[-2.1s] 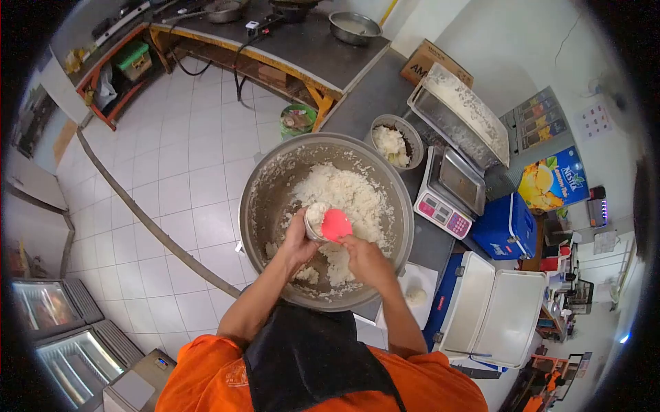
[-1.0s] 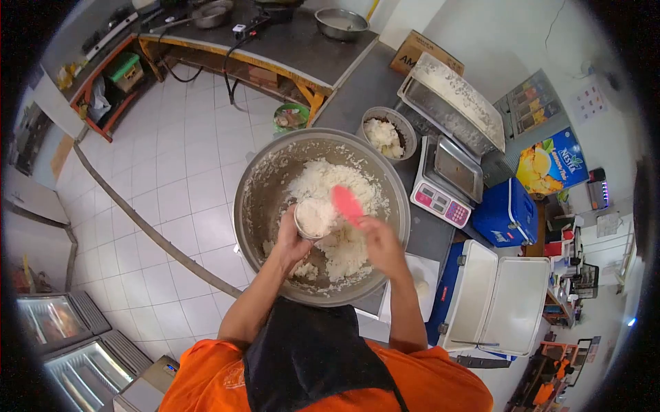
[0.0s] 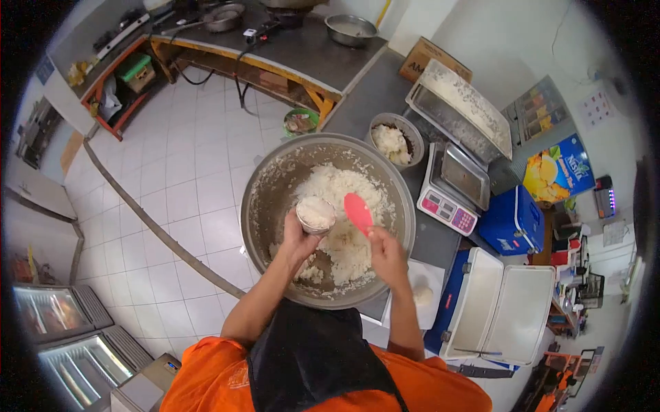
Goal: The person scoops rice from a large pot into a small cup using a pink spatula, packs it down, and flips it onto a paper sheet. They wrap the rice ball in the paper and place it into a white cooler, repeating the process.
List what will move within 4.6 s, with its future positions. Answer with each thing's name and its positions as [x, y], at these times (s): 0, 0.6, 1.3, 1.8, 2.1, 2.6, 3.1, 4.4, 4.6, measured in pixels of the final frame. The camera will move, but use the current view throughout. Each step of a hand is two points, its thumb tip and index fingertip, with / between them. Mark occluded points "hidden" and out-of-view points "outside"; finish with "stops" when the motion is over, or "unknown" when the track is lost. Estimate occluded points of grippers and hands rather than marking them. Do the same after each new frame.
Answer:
pink rice spatula: [359, 214] [327, 265] [335, 263] stops
small cup: [316, 215] [296, 234] [384, 285] [378, 280] stops
left hand: [304, 204]/[321, 198] [277, 223]/[299, 213] [377, 324]/[379, 332] [404, 316]/[406, 310] [416, 318]/[410, 307] [411, 307]/[413, 305] [423, 295]/[428, 287] [426, 307]/[430, 296] [426, 305]/[429, 296]
right hand: [369, 235]/[362, 231] [339, 270]/[354, 239] [372, 293]/[407, 278] [426, 317]/[431, 311] [426, 315]/[426, 313] [438, 315]/[438, 311] [441, 284]/[440, 283] [432, 281]/[433, 276] [432, 292]/[431, 290]

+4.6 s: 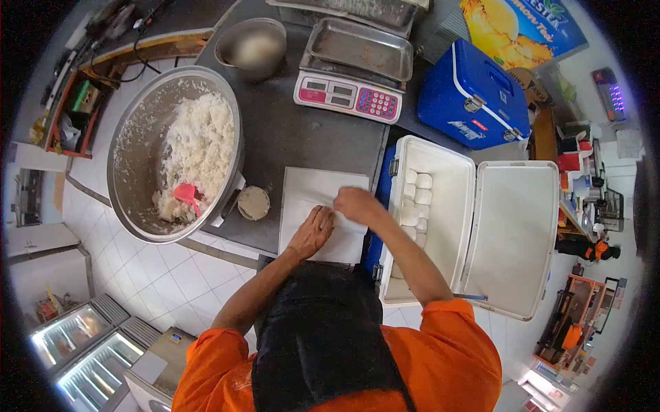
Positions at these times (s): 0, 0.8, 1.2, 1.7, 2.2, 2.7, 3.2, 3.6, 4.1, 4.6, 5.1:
rice ball: [331, 214] [332, 218] [331, 214] [328, 217] [327, 212] [379, 237] [433, 199] [411, 200] [431, 193] hidden hidden
white paper sheet: [322, 200] [332, 217] [332, 214] [329, 217] [326, 211] [379, 237] [435, 199] [413, 199] [432, 193] hidden hidden
left hand: [330, 228]/[331, 214] [312, 226]/[317, 215] [315, 211]/[317, 192] [318, 233]/[315, 207] [317, 233]/[317, 213] [377, 225]/[377, 218] [434, 225]/[425, 214] [424, 239]/[424, 221] [418, 225]/[416, 207] [371, 262]/[369, 249] [233, 231]/[242, 229]
right hand: [339, 208]/[341, 205] [347, 239]/[349, 228] [356, 213]/[362, 209] [333, 233]/[344, 212] [317, 216]/[339, 204] [369, 251]/[394, 229] [441, 202]/[444, 189] [409, 199]/[403, 190] [437, 188]/[439, 181] [386, 209]/[400, 206] [253, 223]/[267, 184]

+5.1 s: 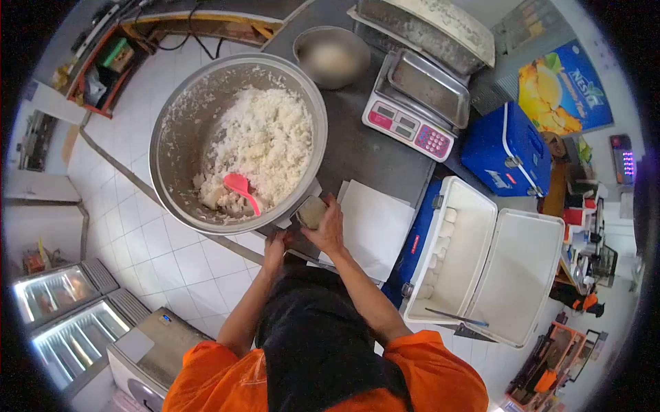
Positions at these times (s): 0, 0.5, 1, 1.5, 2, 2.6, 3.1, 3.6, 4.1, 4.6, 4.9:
pink rice spatula: [240, 187] [240, 187] [240, 187] [232, 186] [229, 160] [221, 192] [202, 141] [188, 107] [190, 130] [233, 171] [237, 201]
small cup: [311, 212] [369, 230] [293, 258] [199, 239] [170, 206] [176, 206] [152, 179] [199, 140] [209, 148] [163, 137] [160, 154]
left hand: [282, 231]/[289, 231] [379, 240]/[380, 222] [296, 258]/[287, 250] [179, 236]/[195, 228] [167, 198]/[166, 202] [177, 202]/[170, 200] [130, 175]/[136, 169] [180, 133]/[195, 121] [194, 132]/[206, 125] [144, 131]/[156, 120] [142, 148]/[152, 138]
right hand: [305, 228]/[331, 195] [388, 288]/[429, 275] [401, 267]/[434, 249] [243, 194]/[248, 187] [239, 161]/[248, 159] [227, 191]/[234, 192] [199, 142]/[215, 140] [201, 120]/[209, 104] [200, 133]/[211, 140] [244, 172]/[252, 171] [247, 196]/[249, 196]

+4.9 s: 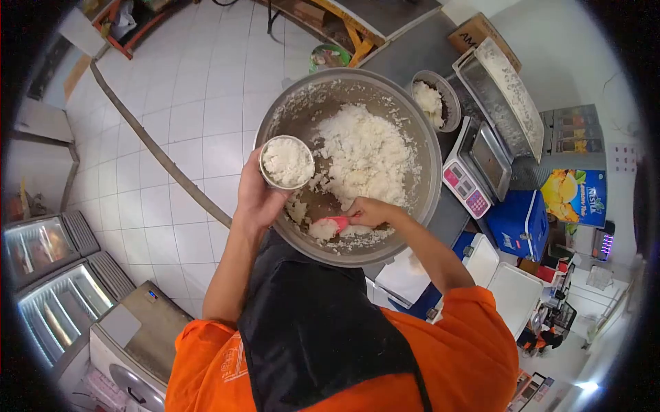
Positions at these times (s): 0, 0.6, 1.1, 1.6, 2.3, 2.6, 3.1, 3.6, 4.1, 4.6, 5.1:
pink rice spatula: [333, 225] [337, 151] [380, 147] [353, 170] [355, 165] [351, 171] [376, 156] [370, 158] [350, 213] [349, 219] [349, 219]
small cup: [287, 163] [327, 158] [327, 156] [337, 163] [345, 179] [341, 175] [351, 175] [337, 167] [331, 176] [420, 274] [396, 238]
left hand: [265, 147]/[288, 141] [313, 142]/[332, 140] [315, 141]/[333, 139] [328, 143]/[346, 145] [336, 150]/[352, 152] [342, 151]/[357, 155] [338, 152]/[356, 155] [331, 150]/[351, 154] [315, 162]/[342, 157] [351, 197]/[345, 173] [413, 295]/[411, 291]
right hand: [349, 224]/[346, 222] [359, 181]/[361, 158] [398, 174]/[394, 169] [369, 185]/[371, 193] [377, 178]/[381, 182] [373, 194]/[373, 195] [392, 187]/[387, 185] [395, 186]/[395, 192] [348, 228]/[403, 180] [405, 283]/[458, 273] [402, 260]/[432, 243]

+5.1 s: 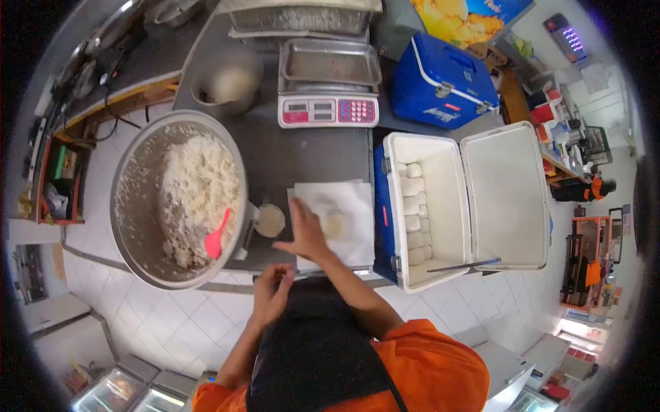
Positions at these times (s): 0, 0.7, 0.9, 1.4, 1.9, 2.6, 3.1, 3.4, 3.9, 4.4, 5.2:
white paper sheet: [335, 222] [336, 221] [336, 220] [337, 222] [338, 222] [335, 209] [331, 208] [333, 208] [335, 220] stops
left hand: [291, 275]/[289, 270] [325, 250]/[323, 242] [311, 243]/[310, 238] [337, 255]/[324, 242] [322, 247]/[322, 243] [339, 240]/[339, 225] [339, 240]/[338, 223] [339, 240]/[338, 225] [334, 243]/[335, 232] [324, 240]/[322, 227] [317, 224]/[322, 211]
right hand: [277, 240]/[294, 200] [354, 249]/[356, 246] [354, 248]/[357, 243] [354, 248]/[356, 247] [359, 250]/[360, 247] [355, 202]/[355, 197] [351, 203]/[353, 201] [342, 199]/[345, 190] [347, 235]/[343, 228] [350, 241]/[350, 230] [351, 228]/[353, 222]

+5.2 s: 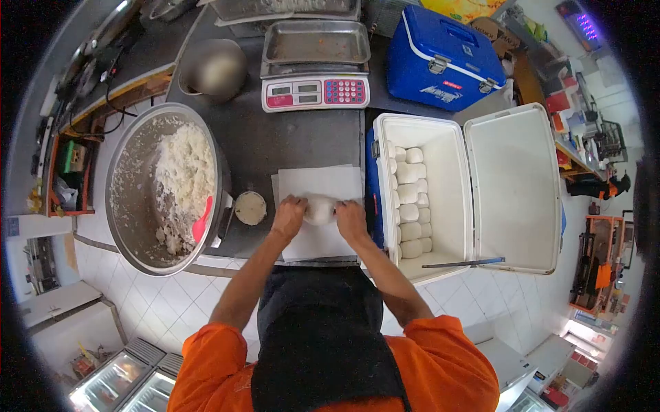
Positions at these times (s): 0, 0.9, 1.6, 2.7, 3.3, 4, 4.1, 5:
small cup: [250, 208] [250, 208] [250, 208] [250, 208] [250, 208] [250, 208] [250, 210] [316, 211]
rice ball: [320, 210] [327, 207] [430, 195] [401, 160] [403, 174] hidden hidden hidden
white paper sheet: [320, 210] [321, 206] [435, 192] [402, 159] [403, 174] hidden hidden hidden
left hand: [302, 211]/[306, 198] [317, 226]/[314, 208] [418, 185]/[424, 185] [419, 192]/[417, 177] [421, 187]/[417, 169] [263, 261]/[264, 259] [251, 258]/[253, 256] [327, 216]/[314, 201]
right hand: [338, 216]/[341, 210] [311, 215]/[329, 197] [441, 202]/[445, 177] [400, 160]/[395, 155] [457, 162]/[452, 148] [265, 228]/[275, 187] [249, 234]/[256, 189] [364, 276]/[406, 242]

